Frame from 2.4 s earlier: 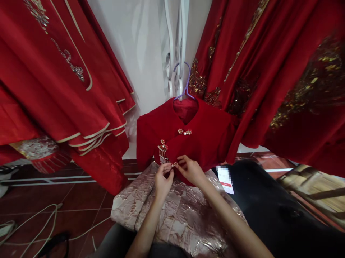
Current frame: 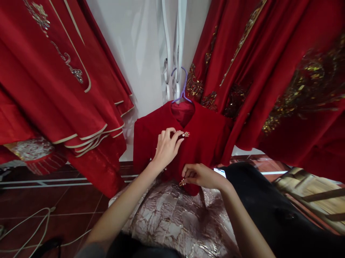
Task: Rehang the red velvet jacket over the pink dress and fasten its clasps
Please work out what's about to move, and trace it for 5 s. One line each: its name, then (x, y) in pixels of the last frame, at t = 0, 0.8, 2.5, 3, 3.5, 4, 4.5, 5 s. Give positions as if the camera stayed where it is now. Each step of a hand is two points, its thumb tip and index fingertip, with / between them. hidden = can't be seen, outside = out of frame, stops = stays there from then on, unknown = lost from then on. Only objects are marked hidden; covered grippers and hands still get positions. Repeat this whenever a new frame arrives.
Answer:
red velvet jacket: (182, 146) (182, 145) (184, 129) (183, 130) (138, 150) (143, 150) (142, 150) (135, 154)
pink brocade dress: (175, 216) (175, 216) (175, 216) (175, 216) (178, 196) (179, 193) (178, 193) (179, 196)
purple wire hanger: (183, 96) (183, 96) (183, 96) (183, 96) (182, 104) (182, 103) (181, 104) (174, 106)
left hand: (182, 140)/(184, 132) (179, 133)/(182, 129) (137, 109)/(140, 107) (135, 111)/(136, 109) (123, 130)/(123, 129) (148, 120)/(151, 119) (146, 119)/(147, 117) (129, 131)/(127, 131)
right hand: (184, 181)/(184, 179) (182, 172)/(180, 172) unknown

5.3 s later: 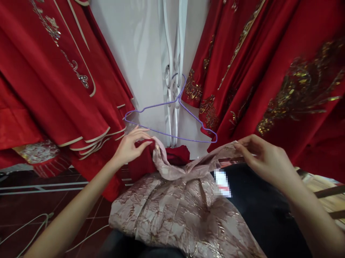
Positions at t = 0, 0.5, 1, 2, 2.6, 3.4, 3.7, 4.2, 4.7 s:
red velvet jacket: (147, 162) (154, 163) (150, 162) (148, 157) (138, 158) (135, 157) (142, 155) (140, 156) (146, 154)
purple wire hanger: (177, 109) (177, 109) (177, 109) (188, 107) stops
left hand: (151, 142)/(152, 141) (172, 144)/(172, 145) (163, 146)/(162, 146) (156, 138)/(156, 137) (136, 136)/(135, 136) (133, 137)/(134, 135) (143, 129)/(145, 127) (147, 133)/(146, 131) (151, 133)/(153, 131)
right hand: (236, 146)/(237, 148) (231, 138)/(232, 139) (241, 135)/(242, 137) (224, 117)/(222, 118) (222, 116)/(221, 117) (224, 116)/(224, 115) (223, 117)/(222, 117) (223, 118)/(223, 117) (224, 115)/(224, 116)

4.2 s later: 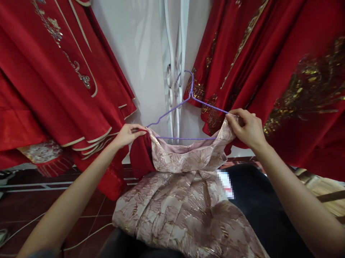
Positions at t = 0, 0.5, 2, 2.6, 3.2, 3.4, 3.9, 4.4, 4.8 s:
red velvet jacket: (141, 156) (147, 155) (141, 147) (146, 133) (160, 118) (162, 122) (176, 123) (183, 127) (186, 129)
left hand: (148, 133)/(148, 131) (152, 133)/(154, 131) (131, 122)/(131, 122) (146, 107)/(146, 106) (152, 89)/(152, 87) (152, 93)/(151, 90) (140, 104)/(139, 104) (136, 113)/(136, 111) (145, 123)/(142, 117)
right hand: (226, 118)/(226, 117) (227, 115)/(227, 116) (223, 117)/(221, 120) (221, 118)/(219, 121) (193, 134)/(192, 136) (185, 135)/(186, 136) (207, 113)/(202, 106) (252, 99)/(240, 99) (242, 134)/(252, 135)

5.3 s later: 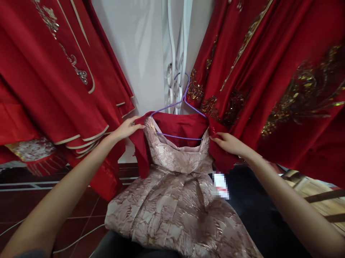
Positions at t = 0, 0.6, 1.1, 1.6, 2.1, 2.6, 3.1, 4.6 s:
red velvet jacket: (181, 129) (188, 137) (181, 131) (184, 141) stops
left hand: (147, 126)/(147, 123) (147, 128)/(145, 126) (155, 106)/(154, 112) (181, 141)/(173, 135) (184, 142)/(182, 139) (187, 141)/(184, 139) (188, 140)/(187, 140) (179, 136)/(187, 139)
right hand: (212, 137)/(210, 139) (182, 144)/(183, 149) (197, 142)/(199, 145) (193, 144)/(197, 133) (190, 140)/(189, 136) (192, 140)/(188, 135) (192, 139)/(190, 133) (200, 153)/(204, 136)

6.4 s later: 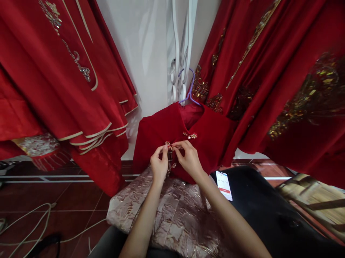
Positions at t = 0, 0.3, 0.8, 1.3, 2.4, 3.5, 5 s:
left hand: (166, 147)/(168, 147) (169, 149)/(169, 148) (173, 151)/(171, 147) (170, 150)/(170, 147) (172, 173)/(173, 166) (177, 168)/(176, 165) (179, 167)/(179, 164)
right hand: (177, 148)/(172, 146) (181, 150)/(176, 149) (177, 148)/(173, 146) (175, 147)/(171, 145) (193, 163)/(197, 161) (183, 165)/(179, 163) (182, 164)/(179, 163)

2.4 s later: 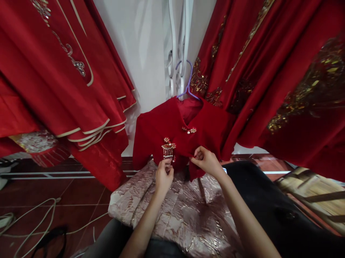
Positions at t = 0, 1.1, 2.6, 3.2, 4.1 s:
left hand: (171, 168)/(172, 161) (176, 163)/(175, 160) (178, 162)/(178, 159) (172, 162)/(171, 160) (177, 165)/(176, 164)
right hand: (192, 158)/(196, 156) (181, 160)/(178, 158) (181, 159)/(178, 158) (186, 158)/(183, 156) (181, 165)/(179, 163)

